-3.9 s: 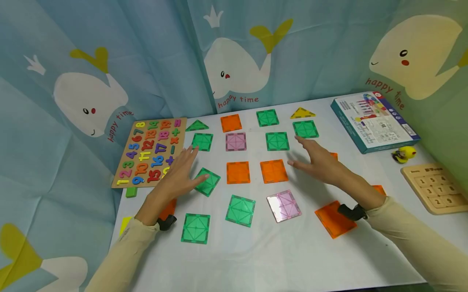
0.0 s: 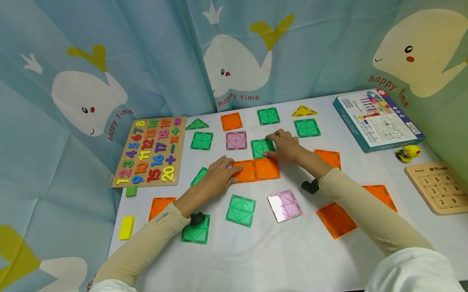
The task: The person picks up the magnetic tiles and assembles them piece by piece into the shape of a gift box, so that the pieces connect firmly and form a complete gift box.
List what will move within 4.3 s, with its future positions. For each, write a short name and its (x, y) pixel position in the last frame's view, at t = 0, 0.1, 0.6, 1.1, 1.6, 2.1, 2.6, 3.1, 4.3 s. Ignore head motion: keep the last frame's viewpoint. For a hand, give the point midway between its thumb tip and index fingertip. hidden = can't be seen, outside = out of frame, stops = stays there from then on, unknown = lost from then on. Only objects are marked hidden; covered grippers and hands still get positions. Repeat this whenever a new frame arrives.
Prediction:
pink square magnetic tile: (236, 140) (236, 140) (236, 140) (236, 141) (237, 140) (241, 148) (242, 150) (241, 150) hidden
left hand: (249, 173) (249, 173) (248, 173) (242, 151) (252, 151) (256, 159) (257, 165) (256, 166) unknown
right hand: (274, 146) (274, 146) (273, 155) (274, 162) (274, 162) (274, 162) (273, 162) (273, 161) (342, 162)

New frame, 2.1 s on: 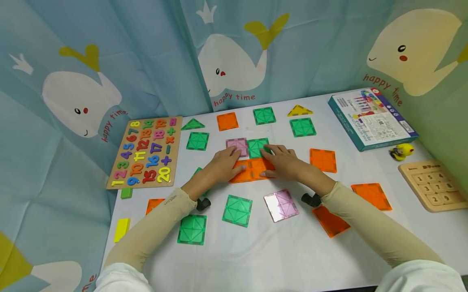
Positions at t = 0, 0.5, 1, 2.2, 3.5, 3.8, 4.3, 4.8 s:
orange square magnetic tile: (323, 160) (323, 160) (323, 160) (322, 160) (285, 168) stops
green square magnetic tile: (303, 127) (303, 127) (303, 127) (303, 127) (303, 127) (302, 128) (297, 132) (281, 146)
right hand: (270, 162) (270, 161) (270, 161) (337, 161) (308, 144) (315, 128) (309, 130) (291, 144)

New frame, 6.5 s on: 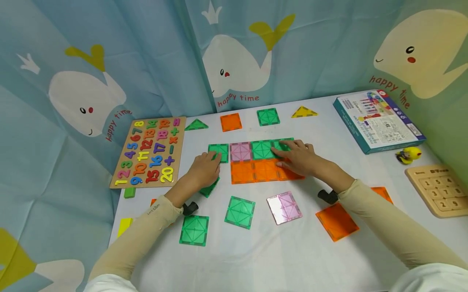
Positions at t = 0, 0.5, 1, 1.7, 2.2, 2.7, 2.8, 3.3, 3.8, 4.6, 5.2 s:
green square magnetic tile: (208, 187) (208, 187) (208, 180) (223, 172) (222, 172) (221, 171) (221, 171) (221, 171) (219, 169) (218, 172) (217, 174)
green square magnetic tile: (268, 117) (268, 117) (268, 117) (268, 117) (268, 117) (268, 117) (268, 117) (267, 117) (262, 119) (257, 132) (255, 132)
left hand: (229, 159) (227, 170) (218, 185) (234, 177) (240, 169) stops
right hand: (283, 156) (283, 156) (283, 156) (283, 157) (283, 156) (281, 156) (282, 155) (284, 117) (269, 121) (267, 133) (261, 132)

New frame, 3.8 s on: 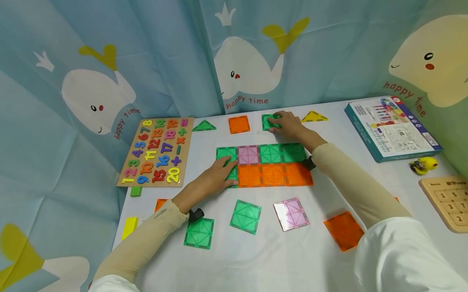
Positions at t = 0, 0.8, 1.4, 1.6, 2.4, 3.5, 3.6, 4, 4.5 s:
green square magnetic tile: (271, 122) (266, 135) (265, 136) (264, 136) (270, 139) stops
orange square magnetic tile: (239, 124) (239, 124) (239, 124) (239, 124) (238, 125) (246, 139) stops
right hand: (278, 124) (276, 136) (270, 135) (271, 136) (249, 122) (274, 153) (278, 153) (263, 149) (262, 149)

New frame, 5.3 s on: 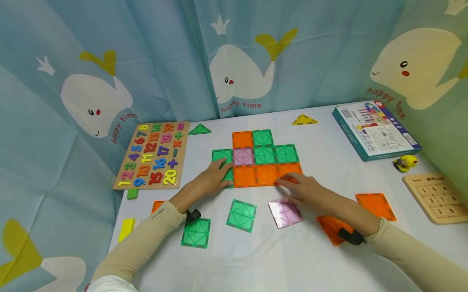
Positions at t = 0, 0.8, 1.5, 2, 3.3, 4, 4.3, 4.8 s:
pink square magnetic tile: (285, 213) (273, 204) (271, 198) stops
green square magnetic tile: (241, 216) (241, 216) (241, 216) (241, 216) (248, 200) (249, 200) (251, 202) (256, 205)
left hand: (242, 172) (242, 172) (242, 172) (242, 173) (262, 202) (263, 198) (268, 199) (274, 200)
right hand: (289, 191) (282, 206) (280, 199) (283, 166) (281, 164) (286, 163) (303, 159) (304, 164)

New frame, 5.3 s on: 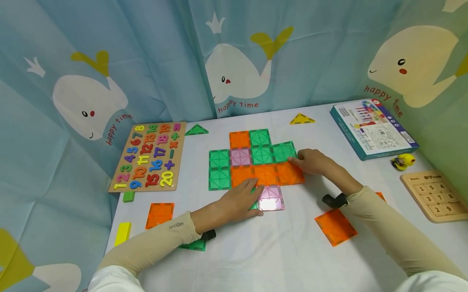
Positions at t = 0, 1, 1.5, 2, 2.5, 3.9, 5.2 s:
orange square magnetic tile: (265, 174) (265, 174) (265, 174) (265, 174) (265, 174) (265, 174) (255, 181)
green square magnetic tile: (262, 155) (262, 155) (262, 155) (262, 155) (262, 155) (262, 155) (265, 167)
pink square magnetic tile: (240, 157) (240, 157) (240, 157) (240, 157) (240, 157) (240, 157) (250, 156)
orange square magnetic tile: (290, 173) (281, 170) (283, 170) (284, 168) (283, 168) (283, 166) (267, 187)
green square magnetic tile: (284, 152) (275, 146) (276, 145) (275, 144) (275, 144) (275, 144) (281, 168)
green square magnetic tile: (219, 159) (219, 159) (219, 159) (219, 159) (223, 157) (222, 153) (240, 144)
green square magnetic tile: (219, 179) (219, 179) (219, 179) (219, 179) (221, 179) (222, 175) (227, 158)
green square magnetic tile: (260, 138) (260, 138) (260, 138) (260, 138) (260, 138) (260, 138) (279, 153)
orange square magnetic tile: (239, 140) (239, 140) (239, 140) (239, 140) (239, 140) (239, 140) (264, 143)
pink square magnetic tile: (271, 198) (271, 198) (272, 194) (270, 181) (269, 181) (269, 181) (246, 191)
green square magnetic tile: (254, 206) (254, 205) (253, 199) (249, 191) (244, 182) (244, 182) (228, 176)
left hand: (272, 200) (272, 200) (271, 199) (268, 180) (233, 165) (226, 157) (238, 151)
right hand: (304, 163) (287, 155) (289, 155) (287, 156) (286, 156) (285, 157) (292, 158)

